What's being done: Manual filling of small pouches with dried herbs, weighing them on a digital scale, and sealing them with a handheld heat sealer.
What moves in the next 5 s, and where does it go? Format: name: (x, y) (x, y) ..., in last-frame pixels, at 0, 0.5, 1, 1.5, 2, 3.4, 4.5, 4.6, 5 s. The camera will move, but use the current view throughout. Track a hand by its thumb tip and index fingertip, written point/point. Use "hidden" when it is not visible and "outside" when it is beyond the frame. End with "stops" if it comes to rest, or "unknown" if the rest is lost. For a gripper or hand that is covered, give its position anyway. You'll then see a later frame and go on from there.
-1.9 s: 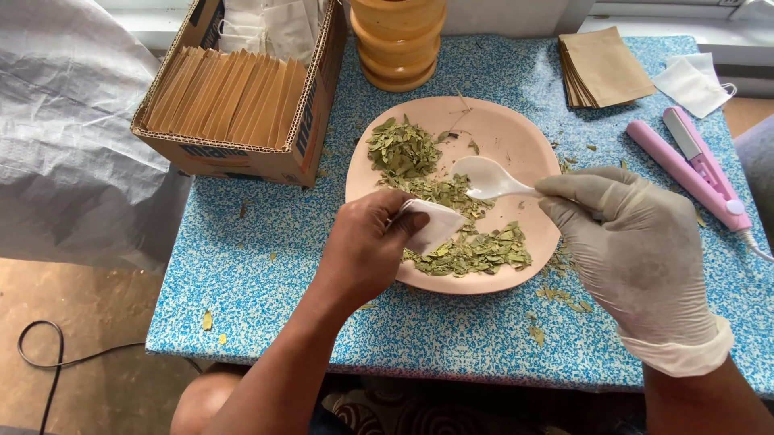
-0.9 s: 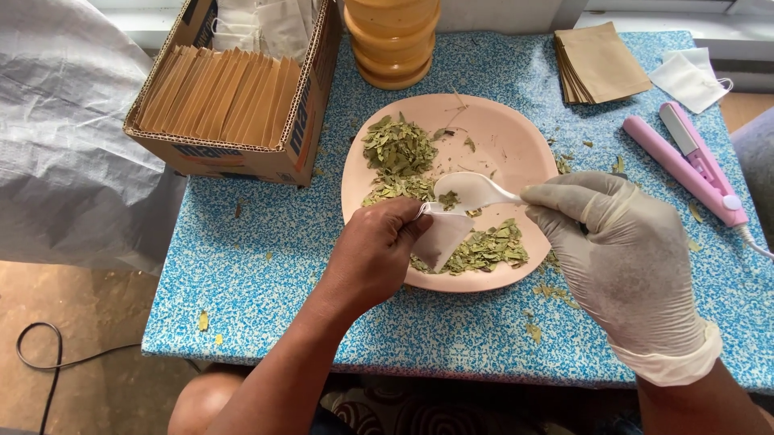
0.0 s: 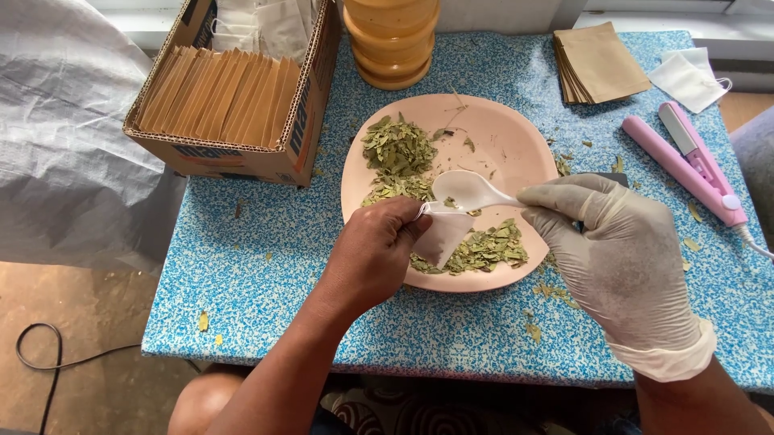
white tea bag pouch with herbs: (441, 234) (427, 199) (447, 209) (468, 199) (457, 201) (435, 213) (437, 214) (436, 214) (455, 223)
white plastic spoon: (497, 196) (499, 199) hidden hidden hidden (491, 218) stops
left hand: (425, 218)/(404, 243) (410, 194)/(422, 186) (433, 204)/(436, 196) (425, 200)/(422, 186) (480, 238)/(464, 211) (427, 208)/(428, 196) (432, 209)/(429, 193) (431, 209)/(428, 193) (449, 217)/(445, 199)
right hand: (522, 218)/(522, 194) (515, 210)/(520, 195) (458, 226)/(454, 200) (480, 214)/(473, 196) (466, 240)/(460, 216) (556, 217)/(551, 184) (646, 225)/(627, 200) (645, 226)/(627, 199) (574, 226)/(566, 196)

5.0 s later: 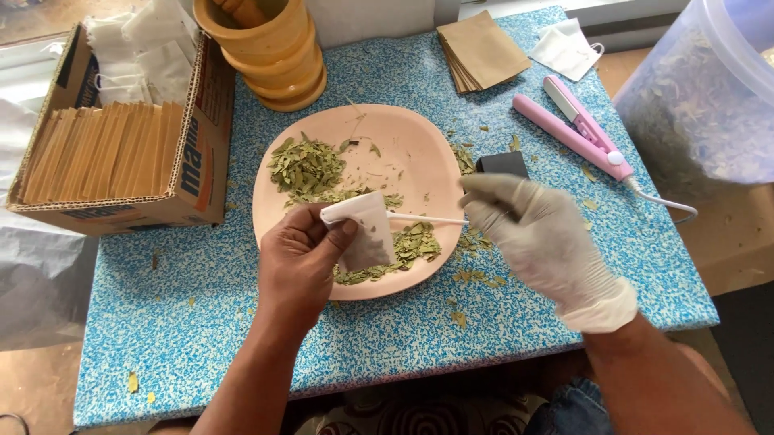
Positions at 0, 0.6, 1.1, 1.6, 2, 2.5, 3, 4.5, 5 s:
white tea bag pouch with herbs: (362, 231) (380, 236) (390, 224) (488, 153) (536, 132) (529, 135) (526, 138) (511, 148) (505, 161)
left hand: (352, 226)/(348, 209) (370, 234)/(367, 215) (385, 249)/(366, 203) (348, 230)/(343, 201) (348, 229)/(343, 204) (350, 232)/(346, 205) stops
right hand: (461, 212)/(453, 184) (403, 239)/(397, 214) (416, 229)/(412, 206) (504, 166)/(507, 139) (556, 142)/(560, 121) (548, 143)/(550, 125) (545, 144)/(549, 127) (530, 153)/(532, 141) (526, 166)/(526, 149)

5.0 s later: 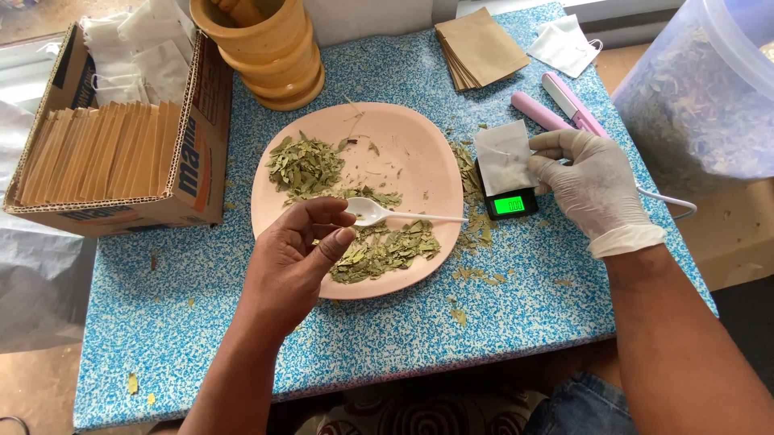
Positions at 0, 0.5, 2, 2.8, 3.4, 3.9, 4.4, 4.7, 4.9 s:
white tea bag pouch with herbs: (504, 158) (505, 162) (505, 162) (505, 162) (505, 162) (505, 160) (504, 159) (425, 189) (382, 206)
left hand: (351, 232)/(349, 208) (351, 233)/(348, 208) (352, 234)/(352, 209) (353, 234)/(352, 210) (353, 235)/(352, 210) (350, 234)/(350, 210) (355, 236)/(356, 212) (375, 243)/(369, 206) (365, 235)/(360, 202)
right hand: (525, 164)/(525, 147) (544, 159)/(535, 155) (541, 161)/(532, 157) (540, 160)/(532, 157) (530, 163)/(531, 157) (529, 166)/(529, 139) (528, 152)/(521, 139) (455, 193)/(454, 171) (408, 220)/(405, 196)

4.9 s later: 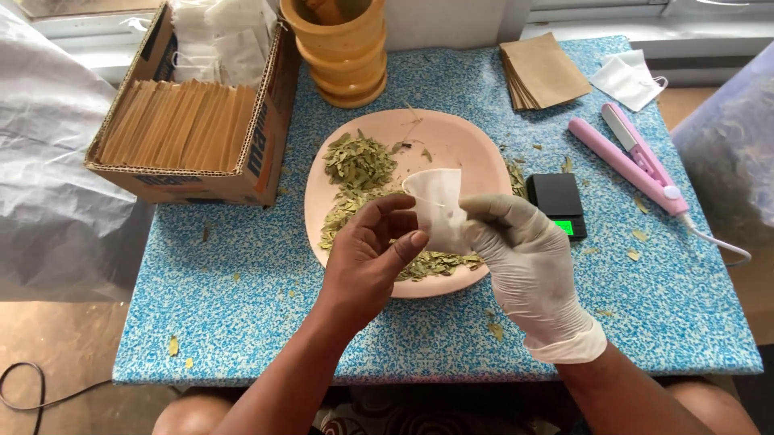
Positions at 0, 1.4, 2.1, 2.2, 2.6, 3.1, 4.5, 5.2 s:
white tea bag pouch with herbs: (440, 210) (375, 206) (376, 208) (377, 209) (375, 208) (379, 210) (503, 193) (571, 174)
left hand: (421, 236)/(416, 204) (372, 214)/(364, 197) (373, 215)/(366, 198) (374, 215)/(365, 199) (374, 214)/(365, 196) (376, 217)/(367, 199) (501, 195)/(496, 182) (565, 165)/(539, 133)
right hand: (464, 227)/(464, 204) (587, 201)/(565, 168) (594, 207)/(561, 169) (598, 205)/(561, 171) (596, 203)/(573, 162) (593, 216)/(574, 188) (559, 205)/(544, 166) (586, 186)/(578, 150)

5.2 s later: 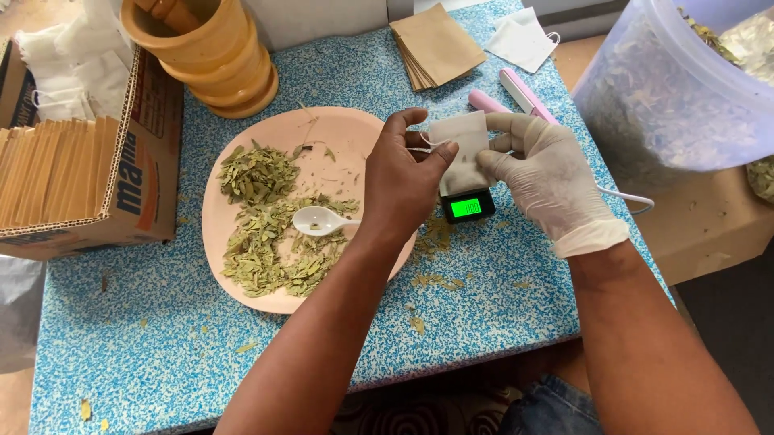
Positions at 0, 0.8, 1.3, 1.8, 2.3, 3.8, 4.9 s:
white tea bag pouch with herbs: (461, 152) (464, 166) (456, 170) (382, 212) (355, 245) (345, 257) (338, 270)
left hand: (452, 143)/(426, 114) (423, 148)/(399, 115) (317, 215)/(306, 184) (297, 239)/(292, 207) (313, 246)/(312, 231) (325, 253)/(310, 237) (330, 264)/(334, 247)
right hand: (475, 162)/(463, 126) (484, 162)/(487, 134) (481, 164)/(473, 131) (405, 227)/(398, 188) (373, 252)/(367, 223) (376, 256)/(371, 230) (366, 262)/(359, 242)

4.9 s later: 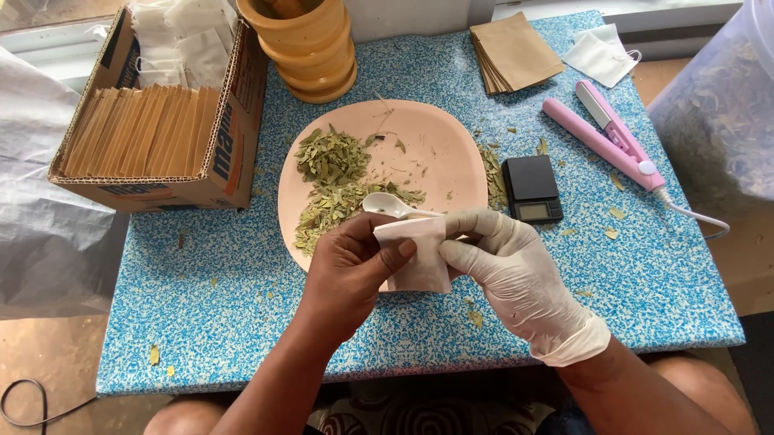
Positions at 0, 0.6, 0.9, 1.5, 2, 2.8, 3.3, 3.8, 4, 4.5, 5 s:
white tea bag pouch with herbs: (415, 254) (391, 233) (392, 233) (405, 234) (412, 230) (515, 154) (559, 134) (542, 149) (542, 151) (539, 153) (530, 160)
left hand: (411, 246)/(412, 232) (389, 233)/(390, 208) (390, 233)/(389, 208) (404, 232)/(398, 211) (416, 236)/(399, 201) (399, 235)/(394, 205) (392, 233)/(394, 207) (389, 236)/(392, 215) stops
right hand: (443, 249)/(436, 229) (564, 194)/(552, 175) (561, 194)/(548, 180) (450, 238)/(443, 200) (431, 238)/(422, 224) (529, 171)/(532, 145) (575, 145)/(579, 132) (560, 162)/(557, 150) (558, 165)/(554, 153) (556, 165)/(550, 151) (549, 168)/(546, 155)

